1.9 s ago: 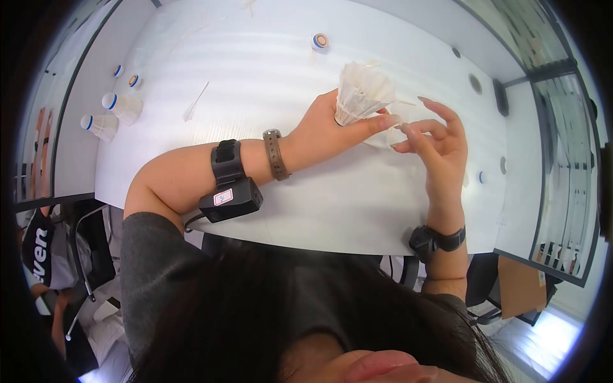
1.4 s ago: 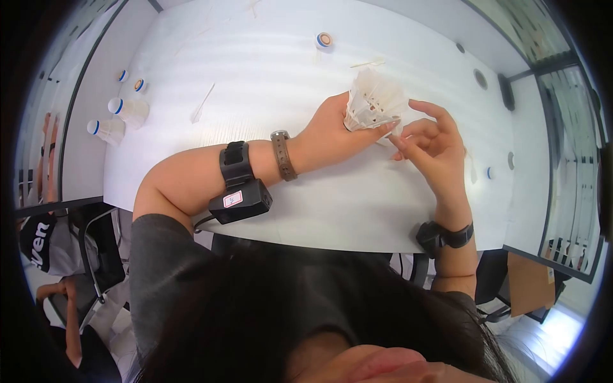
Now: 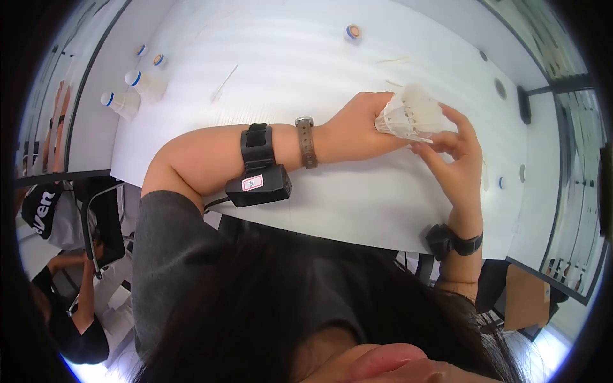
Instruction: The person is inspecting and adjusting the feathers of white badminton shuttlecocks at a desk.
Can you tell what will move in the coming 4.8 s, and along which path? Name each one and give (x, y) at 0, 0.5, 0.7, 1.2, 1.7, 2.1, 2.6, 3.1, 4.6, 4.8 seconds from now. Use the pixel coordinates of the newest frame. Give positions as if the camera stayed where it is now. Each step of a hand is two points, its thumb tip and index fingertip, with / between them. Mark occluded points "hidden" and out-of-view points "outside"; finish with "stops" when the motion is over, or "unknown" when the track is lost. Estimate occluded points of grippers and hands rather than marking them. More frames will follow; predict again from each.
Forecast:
white feather shuttlecock: (408, 114) (406, 114) (404, 105) (400, 98) (411, 115) (411, 133) (413, 141) (405, 180) (387, 79) (390, 84)
single white feather: (420, 146) (426, 145) (431, 142) (448, 132) (471, 158) (464, 159) (459, 155) (502, 137) (423, 117) (414, 123)
left hand: (415, 139)/(421, 118) (413, 141)/(417, 119) (420, 135)/(419, 108) (422, 134)/(419, 96) (418, 155)/(423, 109) (410, 156)/(419, 122) (410, 152)/(418, 129) (401, 190)/(403, 171) (416, 119)/(399, 98) (417, 114)/(409, 106)
right hand: (421, 144)/(434, 104) (418, 148)/(417, 140) (424, 144)/(423, 135) (439, 131)/(439, 122) (458, 142)/(464, 137) (446, 148)/(451, 145) (443, 146)/(447, 147) (501, 147)/(508, 139) (446, 124)/(426, 118) (436, 128)/(418, 128)

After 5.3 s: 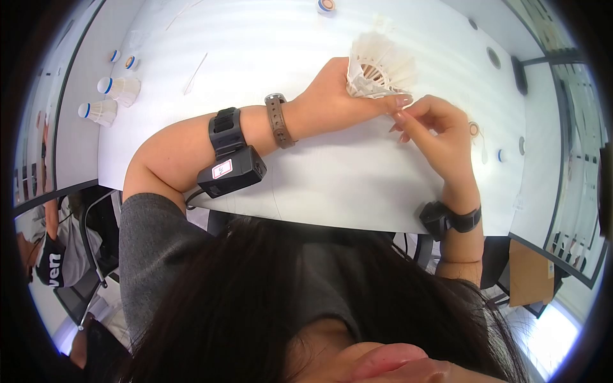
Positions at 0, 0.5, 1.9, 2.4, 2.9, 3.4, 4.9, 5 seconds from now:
white feather shuttlecock: (377, 69) (376, 65) (376, 70) (389, 97) (394, 108) (390, 111) stops
single white feather: (399, 111) (398, 118) (429, 99) (425, 106) (432, 101) stops
left hand: (404, 104)/(401, 89) (407, 100)/(401, 90) (408, 110)/(403, 87) (398, 131)/(401, 101) (401, 132)/(407, 113) (397, 136)/(402, 120) (399, 136)/(395, 125) (397, 137)/(395, 126)
right hand: (397, 114)/(403, 121) (392, 128)/(402, 136) (425, 103)/(416, 102) (417, 101)/(406, 104) (427, 98)/(425, 116) (437, 98)/(435, 114) (457, 97)/(441, 103) (458, 95)/(442, 102)

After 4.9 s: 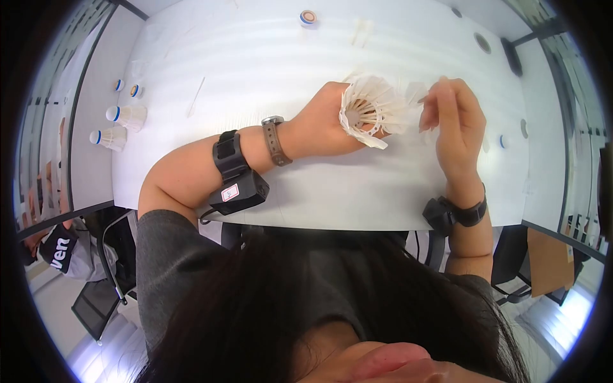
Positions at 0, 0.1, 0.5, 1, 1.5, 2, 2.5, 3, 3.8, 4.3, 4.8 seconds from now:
white feather shuttlecock: (372, 111) (372, 112) (375, 115) (369, 106) (368, 104) (368, 103) (371, 106) (373, 109) (370, 86) (382, 103) (386, 106)
single white feather: (416, 95) (416, 95) (418, 96) (421, 97) (423, 93) (427, 94) (430, 91) (435, 101) (443, 106) (440, 122) (434, 111)
left hand: (388, 134)/(383, 124) (387, 135)/(383, 125) (387, 143)/(387, 122) (385, 129)/(380, 120) (381, 130)/(387, 114) (390, 127)/(391, 119) (391, 127)/(381, 122) (389, 135)/(387, 117) (390, 119)/(389, 85) (382, 123)/(385, 98) (381, 125)/(390, 97)
right hand: (437, 86)/(424, 95) (438, 84)/(425, 94) (411, 97)/(410, 108) (430, 84)/(424, 98) (445, 80)/(414, 92) (443, 79)/(428, 90) (445, 81)/(425, 90) (456, 82)/(425, 82) (439, 92)/(432, 96) (427, 114)/(431, 108) (419, 106)/(423, 102)

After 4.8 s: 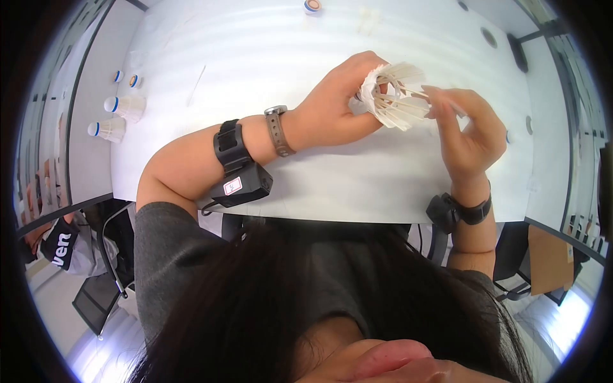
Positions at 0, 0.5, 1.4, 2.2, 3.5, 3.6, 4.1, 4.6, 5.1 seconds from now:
white feather shuttlecock: (393, 95) (395, 98) (398, 99) (399, 111) (393, 105) (393, 105) (391, 102) (395, 102) (388, 162)
single white feather: (443, 101) (431, 96) (429, 102) (426, 116) (415, 104) (414, 103) (411, 103) (420, 104) hidden
left hand: (387, 114)/(397, 86) (387, 115)/(402, 83) (396, 126)/(407, 99) (393, 133)/(402, 109) (386, 118)/(396, 100) (387, 120)/(397, 101) (384, 118)/(397, 97) (389, 123)/(400, 103) (381, 173)/(383, 152)
right hand: (428, 96)/(432, 91) (435, 94)/(434, 99) (438, 97)/(441, 109) (434, 107)/(438, 116) (422, 94)/(425, 102) (420, 95)/(423, 103) (415, 97)/(416, 100) (426, 91)/(426, 94) (397, 88)/(409, 80)

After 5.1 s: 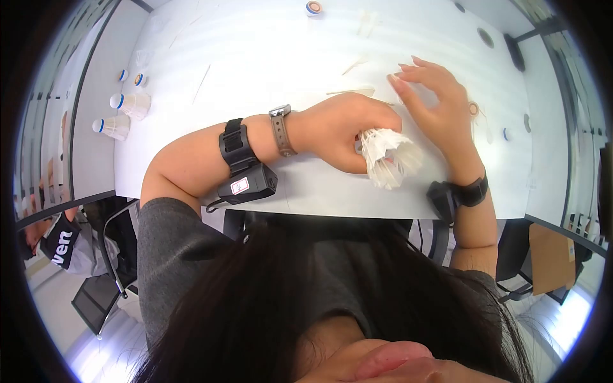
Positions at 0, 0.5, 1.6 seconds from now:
white feather shuttlecock: (388, 156) (377, 181) (365, 212)
left hand: (381, 168)/(383, 147) (372, 174)/(370, 159) (358, 190)/(365, 182)
right hand: (396, 86)/(407, 78) (385, 100)/(376, 75) (376, 114)/(363, 97)

